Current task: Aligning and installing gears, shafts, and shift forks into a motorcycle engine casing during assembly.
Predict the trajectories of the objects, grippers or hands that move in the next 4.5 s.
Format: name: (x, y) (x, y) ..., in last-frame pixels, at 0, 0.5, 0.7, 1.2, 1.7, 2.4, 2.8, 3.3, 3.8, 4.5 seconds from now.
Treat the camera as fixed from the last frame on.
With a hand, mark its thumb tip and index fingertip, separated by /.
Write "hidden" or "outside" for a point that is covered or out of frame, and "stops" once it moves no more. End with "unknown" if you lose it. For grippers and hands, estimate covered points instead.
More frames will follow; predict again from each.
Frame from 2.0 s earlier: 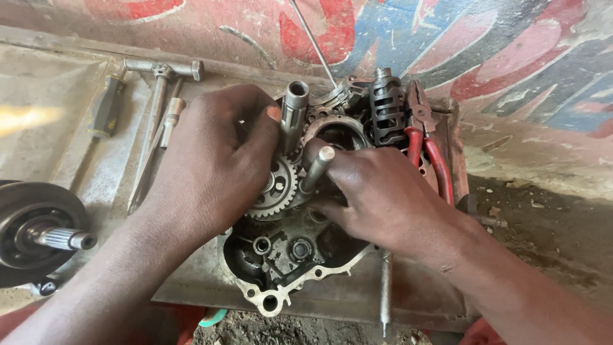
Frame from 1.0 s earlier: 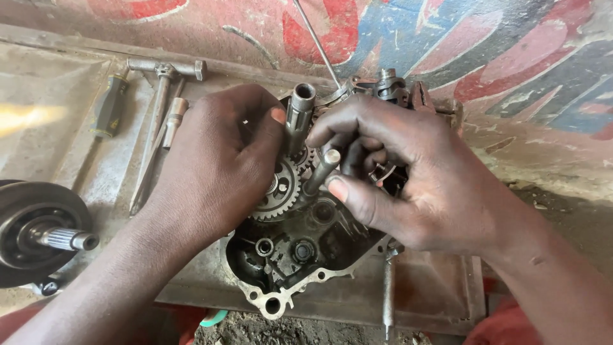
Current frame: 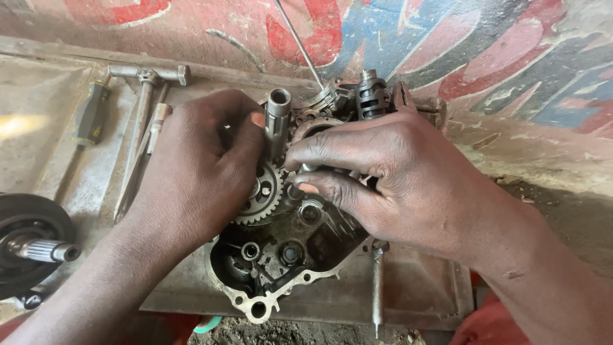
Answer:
left hand: (254, 119)/(265, 145) (255, 118)/(264, 144) (254, 118)/(263, 146) (257, 119)/(261, 147) (257, 120)/(259, 146) (249, 105)/(253, 112) (330, 145)/(306, 126) (331, 182)/(321, 164) (349, 174)/(303, 170) (348, 183)/(302, 167)
right hand: (296, 184)/(286, 166) (295, 191)/(279, 163) (296, 193)/(276, 158) (292, 210)/(301, 196) (289, 202)/(305, 198) (281, 205)/(297, 198) (286, 199)/(277, 178) (299, 197)/(289, 185) (307, 188)/(337, 194) (296, 195)/(308, 200)

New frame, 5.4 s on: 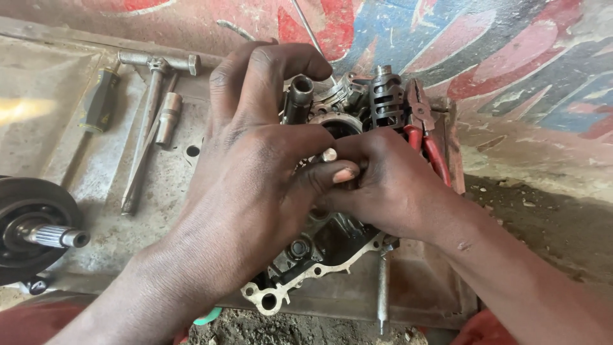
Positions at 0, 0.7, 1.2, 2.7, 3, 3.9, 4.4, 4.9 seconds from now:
smooth steel shift fork rod: (324, 158) (326, 159) (321, 166) (315, 151) (316, 150) (358, 105) (330, 87) (200, 7)
left hand: (359, 169)/(318, 182) (364, 165)/(339, 170) (309, 235)/(318, 52) (292, 215)/(293, 131) (291, 213)/(289, 131) (343, 157)/(322, 90) (314, 108)/(312, 102) (202, 21)/(209, 44)
right hand: (323, 193)/(347, 194) (304, 206)/(305, 190) (306, 180)/(310, 179) (289, 165)/(320, 169) (289, 161)/(320, 167) (371, 74)/(361, 105) (388, 99)/(332, 61) (391, 95)/(396, 90)

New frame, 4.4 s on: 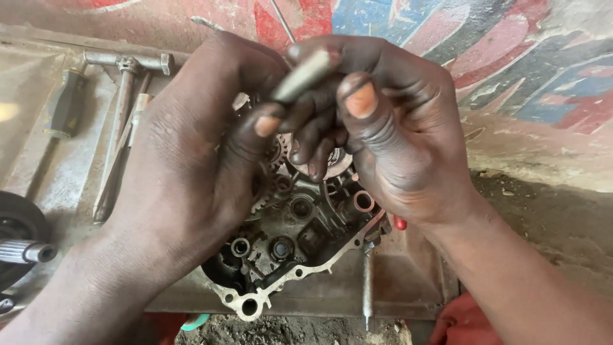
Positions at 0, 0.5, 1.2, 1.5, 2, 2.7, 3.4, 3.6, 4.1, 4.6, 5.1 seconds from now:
smooth steel shift fork rod: (295, 84) (153, 1) (182, 41) (187, 42) (202, 48) (217, 53) (225, 51) (224, 50) (228, 53) (232, 57) (232, 59)
black grooved shift drum: hidden (365, 106) (355, 87) (365, 76) (319, 128) (329, 154) (336, 175) (325, 180) (322, 187) stops
left hand: (277, 107)/(279, 100) (156, 16)/(168, 41) (171, 32)/(202, 70) (173, 36)/(205, 71) (193, 43)/(215, 77) (215, 51)/(227, 84) (223, 55)/(228, 92) (220, 54)/(224, 86) (224, 56)/(225, 88) (228, 59)/(226, 97) (228, 59)/(229, 96)
right hand: (351, 97)/(298, 58) (367, 90)/(372, 85) (334, 96)/(359, 67) (339, 72)/(353, 37) (292, 150)/(292, 88) (327, 160)/(306, 109) (346, 176)/(326, 154) (342, 183)/(315, 157) (329, 203)/(304, 178) (330, 205)/(306, 168) (304, 222)/(307, 173)

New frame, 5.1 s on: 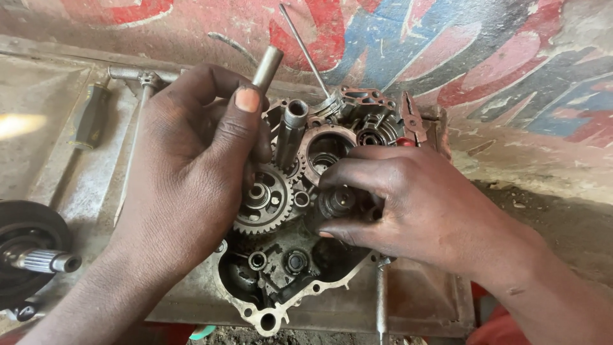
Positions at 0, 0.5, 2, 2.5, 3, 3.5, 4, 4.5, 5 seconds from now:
smooth steel shift fork rod: (259, 86) (260, 88) (316, 253) (294, 235) (232, 161) (231, 152) stops
black grooved shift drum: (334, 205) (337, 199) (343, 202) (340, 207) (335, 212) (336, 209) (329, 232) (331, 207) (340, 204)
left hand: (255, 87)/(254, 121) (255, 89)/(257, 120) (289, 224)/(297, 226) (271, 211)/(277, 229) (296, 120)/(219, 183) (293, 111)/(216, 171) (295, 111)/(220, 174) (295, 108)/(222, 175) (295, 104)/(230, 177)
right hand: (321, 240)/(324, 191) (339, 237)/(331, 190) (340, 224)/(320, 193) (342, 233)/(318, 198) (333, 229)/(324, 210) (327, 242)/(318, 204) (331, 263)/(301, 231) (333, 232)/(319, 198) (356, 218)/(334, 189)

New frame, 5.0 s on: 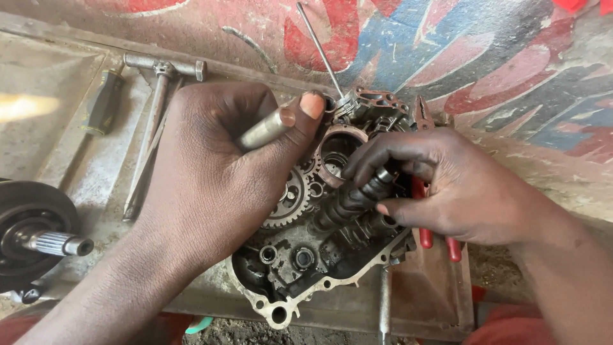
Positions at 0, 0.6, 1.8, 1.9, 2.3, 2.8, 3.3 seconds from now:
smooth steel shift fork rod: (257, 136) (259, 137) (333, 222) (315, 205) (320, 194) (326, 201) (328, 208)
black grooved shift drum: (352, 199) (362, 197) (413, 152) (410, 150) (407, 161) (406, 162) (402, 160)
left hand: (320, 96)/(253, 164) (321, 100)/(257, 168) (389, 214)/(354, 235) (394, 209)/(371, 215) (363, 194)/(362, 171) (392, 213)/(377, 163) (353, 193)/(370, 171)
right hand: (368, 214)/(347, 184) (390, 205)/(386, 173) (475, 157)/(474, 97) (465, 156)/(453, 83) (433, 189)/(392, 126) (419, 191)/(395, 131) (402, 190)/(390, 128)

